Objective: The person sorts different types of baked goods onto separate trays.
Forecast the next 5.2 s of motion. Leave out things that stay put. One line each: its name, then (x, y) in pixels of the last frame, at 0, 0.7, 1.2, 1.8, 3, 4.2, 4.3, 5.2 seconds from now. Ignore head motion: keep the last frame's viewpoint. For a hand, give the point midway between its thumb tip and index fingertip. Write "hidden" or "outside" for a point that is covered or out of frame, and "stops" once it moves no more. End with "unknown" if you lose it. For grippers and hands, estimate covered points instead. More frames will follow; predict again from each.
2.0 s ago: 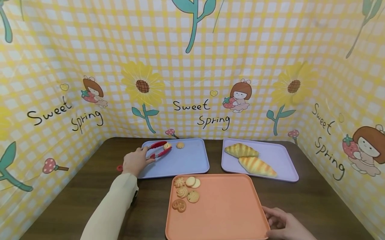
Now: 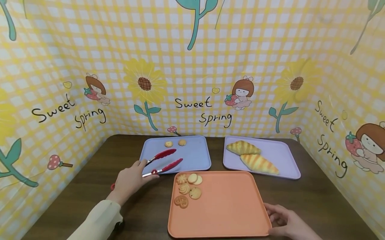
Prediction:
red kitchen tongs: (150, 168) (148, 181) (144, 190) (148, 193) (148, 195) (151, 190) (152, 188) (157, 173)
brown heart-shaped cookie: (181, 201) (181, 201) (181, 201) (181, 201) (181, 201) (185, 192) (186, 190) (190, 168)
left hand: (147, 168) (143, 185) (141, 191) (144, 195) (144, 197) (148, 192) (149, 191) (152, 177)

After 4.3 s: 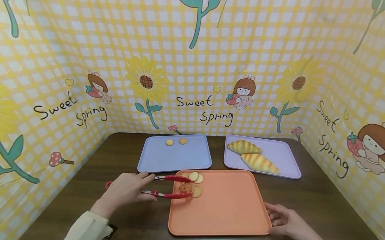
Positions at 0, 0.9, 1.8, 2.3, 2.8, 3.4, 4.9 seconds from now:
red kitchen tongs: (153, 186) (158, 171) (165, 162) (169, 160) (174, 156) stops
brown heart-shaped cookie: (186, 188) (191, 167) (194, 155) (195, 153) (196, 149) stops
left hand: (150, 189) (153, 175) (160, 164) (165, 161) (169, 158) (173, 157) (172, 155)

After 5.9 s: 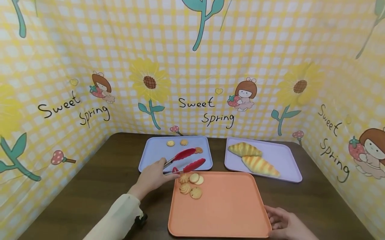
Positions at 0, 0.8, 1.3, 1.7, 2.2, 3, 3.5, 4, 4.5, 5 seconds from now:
red kitchen tongs: (171, 167) (167, 187) (165, 192) (166, 189) (168, 187) (167, 188) (166, 181) (165, 172) (166, 166) (166, 165)
round chocolate chip cookie: (196, 193) (196, 193) (196, 193) (196, 193) (196, 193) (199, 189) (199, 177) (197, 166) (195, 159) (192, 157)
left hand: (167, 169) (162, 190) (162, 195) (163, 193) (164, 191) (165, 191) (163, 184) (162, 174) (163, 167) (164, 165)

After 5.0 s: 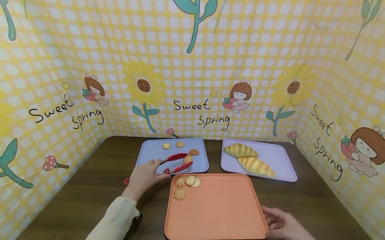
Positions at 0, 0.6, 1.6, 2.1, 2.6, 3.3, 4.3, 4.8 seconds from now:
red kitchen tongs: (161, 168) (163, 166) (163, 164) (161, 172) (161, 186) stops
left hand: (159, 168) (160, 165) (159, 165) (159, 174) (158, 189) stops

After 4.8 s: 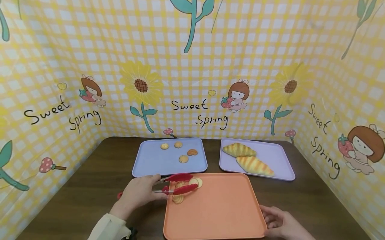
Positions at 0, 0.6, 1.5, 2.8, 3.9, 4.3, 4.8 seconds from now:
red kitchen tongs: (161, 186) (163, 188) (163, 186) (153, 163) (150, 164) (153, 167) (164, 184)
pale round cracker: (193, 181) (193, 184) (193, 180) (176, 151) (171, 156) stops
left hand: (158, 191) (162, 190) (160, 189) (149, 164) (147, 165) (151, 168) (163, 185)

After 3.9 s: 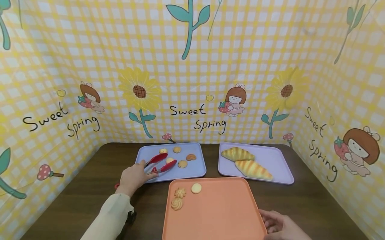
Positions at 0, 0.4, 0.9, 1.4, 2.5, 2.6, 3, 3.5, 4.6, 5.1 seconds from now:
red kitchen tongs: (149, 169) (152, 172) (163, 189) (166, 194) (167, 194) (167, 194) (166, 191) (155, 187) (145, 180) (145, 179)
pale round cracker: (196, 188) (196, 188) (196, 188) (196, 188) (197, 188) (198, 188) (198, 183) (188, 176) (174, 169) (171, 168)
left hand: (145, 170) (149, 173) (161, 190) (166, 195) (166, 196) (166, 196) (165, 193) (154, 188) (144, 181) (142, 181)

